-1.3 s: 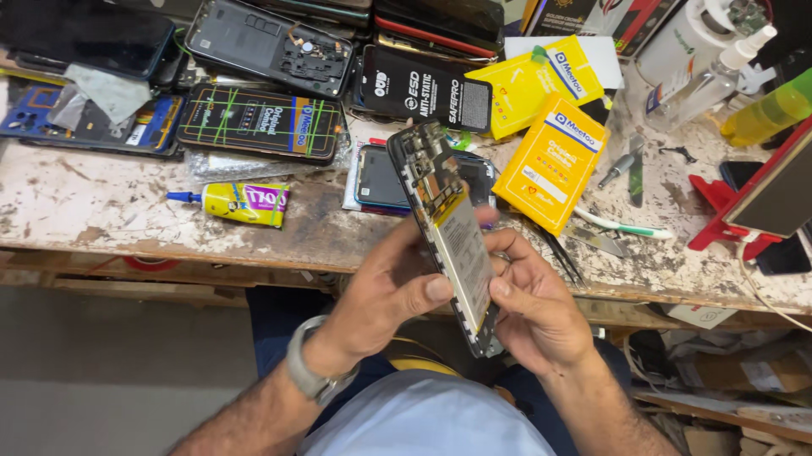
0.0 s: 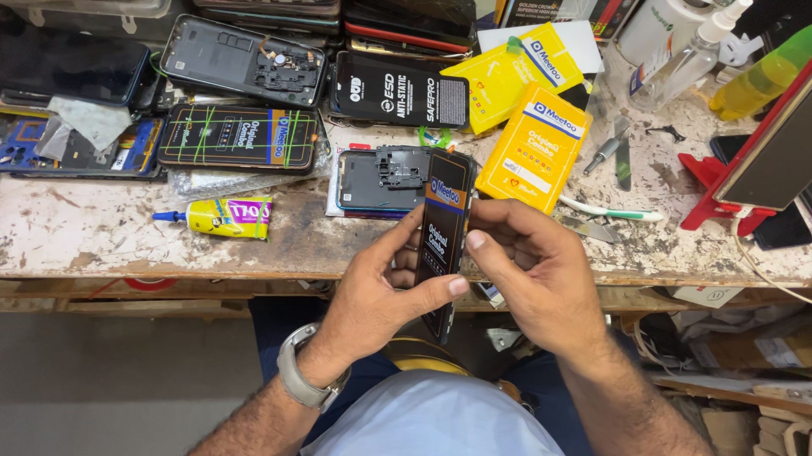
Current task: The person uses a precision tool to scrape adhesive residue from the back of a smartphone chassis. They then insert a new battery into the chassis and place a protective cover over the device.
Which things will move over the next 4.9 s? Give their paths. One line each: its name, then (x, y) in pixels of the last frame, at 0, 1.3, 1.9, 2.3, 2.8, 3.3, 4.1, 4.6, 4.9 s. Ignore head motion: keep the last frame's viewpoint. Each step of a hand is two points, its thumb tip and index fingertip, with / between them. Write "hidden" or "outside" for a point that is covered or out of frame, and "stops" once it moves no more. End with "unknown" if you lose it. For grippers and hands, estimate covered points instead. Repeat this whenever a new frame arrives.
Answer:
black smartphone with Meetoo screen film: (444, 238) (444, 235) (447, 235) (449, 235) (452, 233) (454, 232) stops
left hand: (459, 288)/(433, 206) (469, 284)/(435, 199) (470, 280)/(439, 199) (474, 279)/(447, 198) (477, 280)/(439, 190) (478, 280)/(444, 193) (484, 279)/(450, 190) stops
right hand: (478, 242)/(470, 215) (481, 229)/(473, 210) (482, 225)/(475, 210) (491, 224)/(480, 210) (501, 223)/(490, 206) stops

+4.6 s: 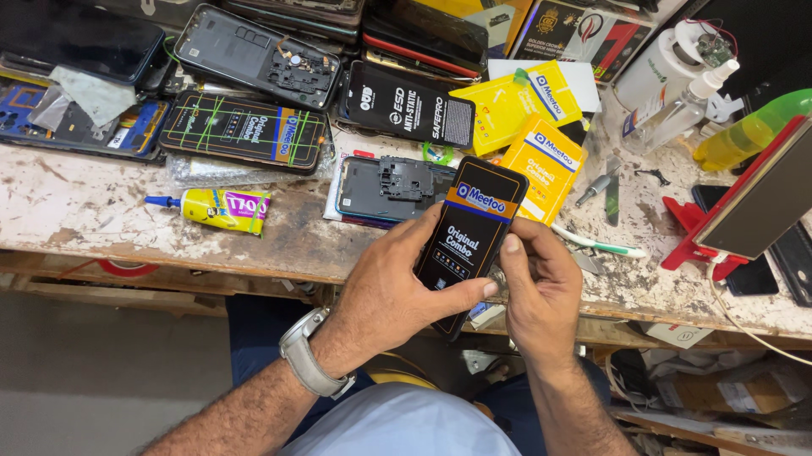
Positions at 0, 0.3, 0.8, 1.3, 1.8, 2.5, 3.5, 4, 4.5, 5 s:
black smartphone with Meetoo screen film: (467, 244) (467, 245) (465, 244) (498, 167) (525, 66) (516, 48) (498, 26) (495, 25) (498, 24) (505, 27)
left hand: (493, 292)/(462, 203) (494, 293)/(464, 206) (490, 293)/(463, 201) (492, 173)/(472, 124) (496, 54)/(508, 49) (483, 43)/(495, 35) (458, 20)/(494, 30) (456, 17)/(489, 27) (457, 17)/(489, 25) (464, 20)/(498, 31)
right hand: (512, 242)/(501, 225) (512, 243)/(499, 227) (511, 243)/(501, 226) (535, 162)/(534, 131) (568, 55)/(554, 34) (553, 75)/(543, 54) (581, 95)/(604, 89) (580, 91)/(594, 90) (561, 96)/(573, 90) (558, 93)/(562, 82)

